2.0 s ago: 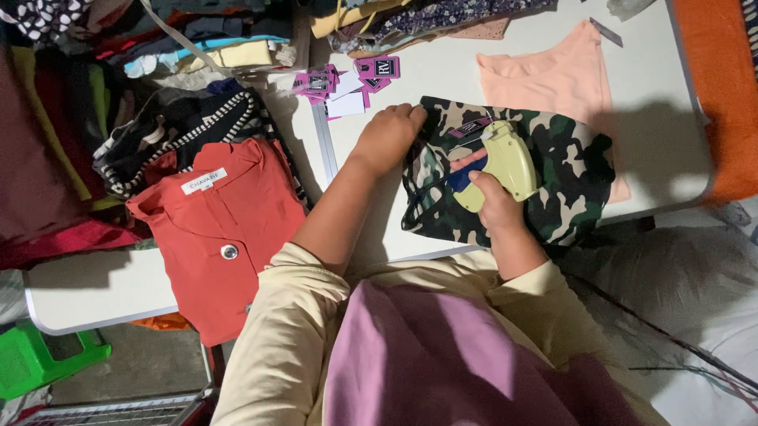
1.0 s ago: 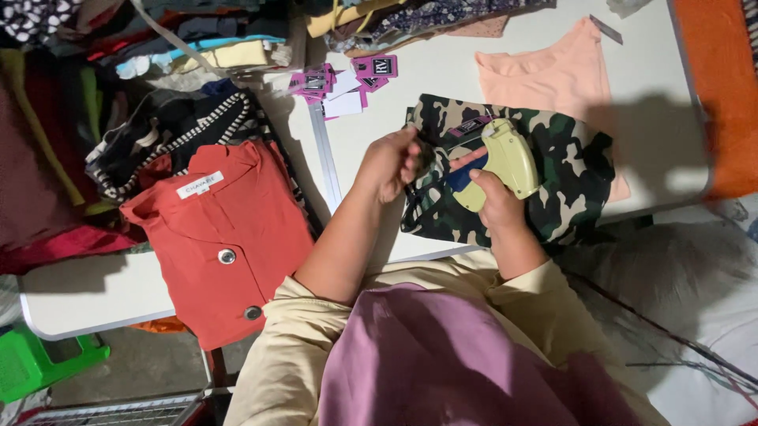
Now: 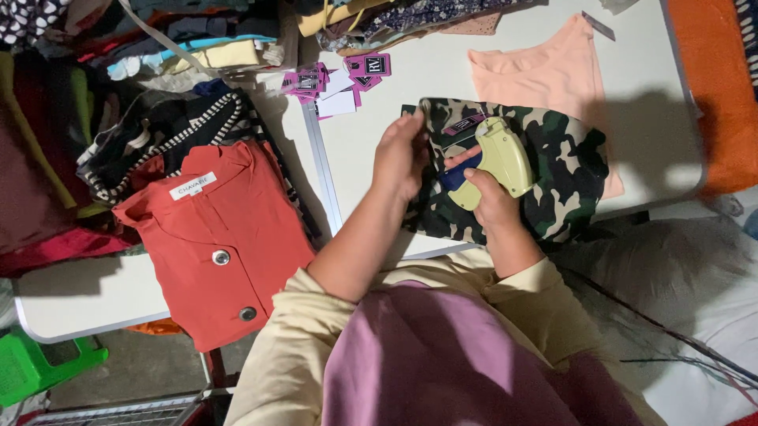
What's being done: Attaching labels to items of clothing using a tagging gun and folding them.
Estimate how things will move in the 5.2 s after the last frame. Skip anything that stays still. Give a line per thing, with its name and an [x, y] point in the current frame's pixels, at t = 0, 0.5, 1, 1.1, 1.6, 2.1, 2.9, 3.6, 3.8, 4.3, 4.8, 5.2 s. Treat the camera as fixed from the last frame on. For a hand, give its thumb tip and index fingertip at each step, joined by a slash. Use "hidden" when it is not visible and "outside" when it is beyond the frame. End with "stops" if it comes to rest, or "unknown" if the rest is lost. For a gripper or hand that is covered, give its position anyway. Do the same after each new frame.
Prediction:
pale yellow tagging gun: [494, 162] [493, 197] [481, 210] [480, 209] [483, 207] [482, 206] [480, 206] [477, 209] [478, 211] [483, 209] [484, 210] [483, 203]
purple hang tag: [463, 124] [448, 159] [441, 177] [440, 178] [442, 178] [441, 179] [440, 180] [438, 182] [439, 187] [445, 191] [448, 187] [445, 179]
left hand: [417, 116]/[415, 122] [424, 156]/[420, 141] [433, 166]/[428, 144] [433, 166]/[428, 144] [436, 167]/[432, 149] [434, 167]/[431, 148] [432, 168]/[429, 149] [431, 166]/[432, 153] [437, 171]/[436, 163] [439, 179]/[441, 176] [440, 182]/[441, 179] [441, 174]/[442, 165]
right hand: [469, 173]/[469, 153] [478, 209]/[466, 180] [461, 220]/[456, 190] [462, 219]/[456, 190] [464, 216]/[460, 186] [463, 216]/[459, 186] [463, 216]/[459, 185] [461, 218]/[453, 193] [459, 221]/[453, 192] [465, 224]/[451, 202] [467, 221]/[453, 199] [462, 215]/[450, 191]

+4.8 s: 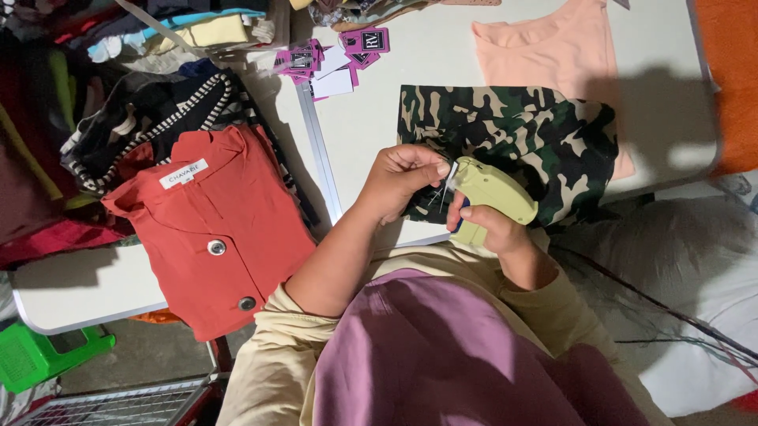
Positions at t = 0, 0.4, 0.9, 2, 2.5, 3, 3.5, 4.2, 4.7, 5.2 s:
pale yellow tagging gun: [488, 199] [486, 192] [486, 198] [331, 145] stops
camouflage top: [516, 151] [518, 153] [511, 157] [526, 166] [520, 170] [511, 172] [546, 226] [565, 105] [581, 100] [585, 101]
purple hang tag: [450, 174] [447, 165] [430, 79] [438, 77] [438, 77] [427, 88] [458, 124] hidden hidden hidden
left hand: [441, 169]/[443, 166] [443, 160]/[444, 151] [385, 92]/[392, 86] [410, 171]/[400, 157] [411, 216]/[412, 196] [439, 190]/[409, 164] [441, 197]/[476, 147] [539, 207]/[547, 175] [527, 200]/[537, 192] [512, 237]/[536, 225]
right hand: [469, 210]/[455, 187] [465, 203]/[452, 179] [460, 210]/[456, 180] [434, 163]/[431, 130] [588, 194]/[628, 187] [579, 195]/[610, 193] [624, 276]/[625, 233] [563, 199]/[582, 181] [624, 187]/[654, 172] [538, 167]/[578, 125]

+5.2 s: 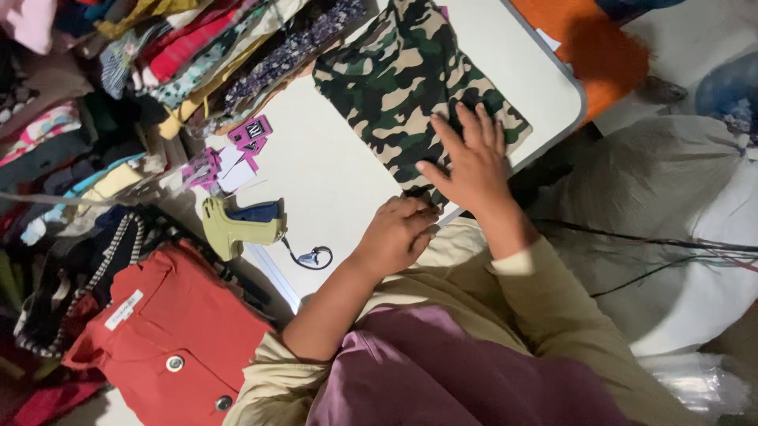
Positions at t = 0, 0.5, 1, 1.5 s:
camouflage top: [417, 101] [392, 98] stops
left hand: [426, 236]/[439, 217] [347, 280]/[345, 261] [271, 366]/[235, 360] [225, 390]/[206, 377]
right hand: [422, 165]/[435, 117] [394, 182]/[398, 136] [288, 287]/[270, 266] [290, 364]/[293, 352]

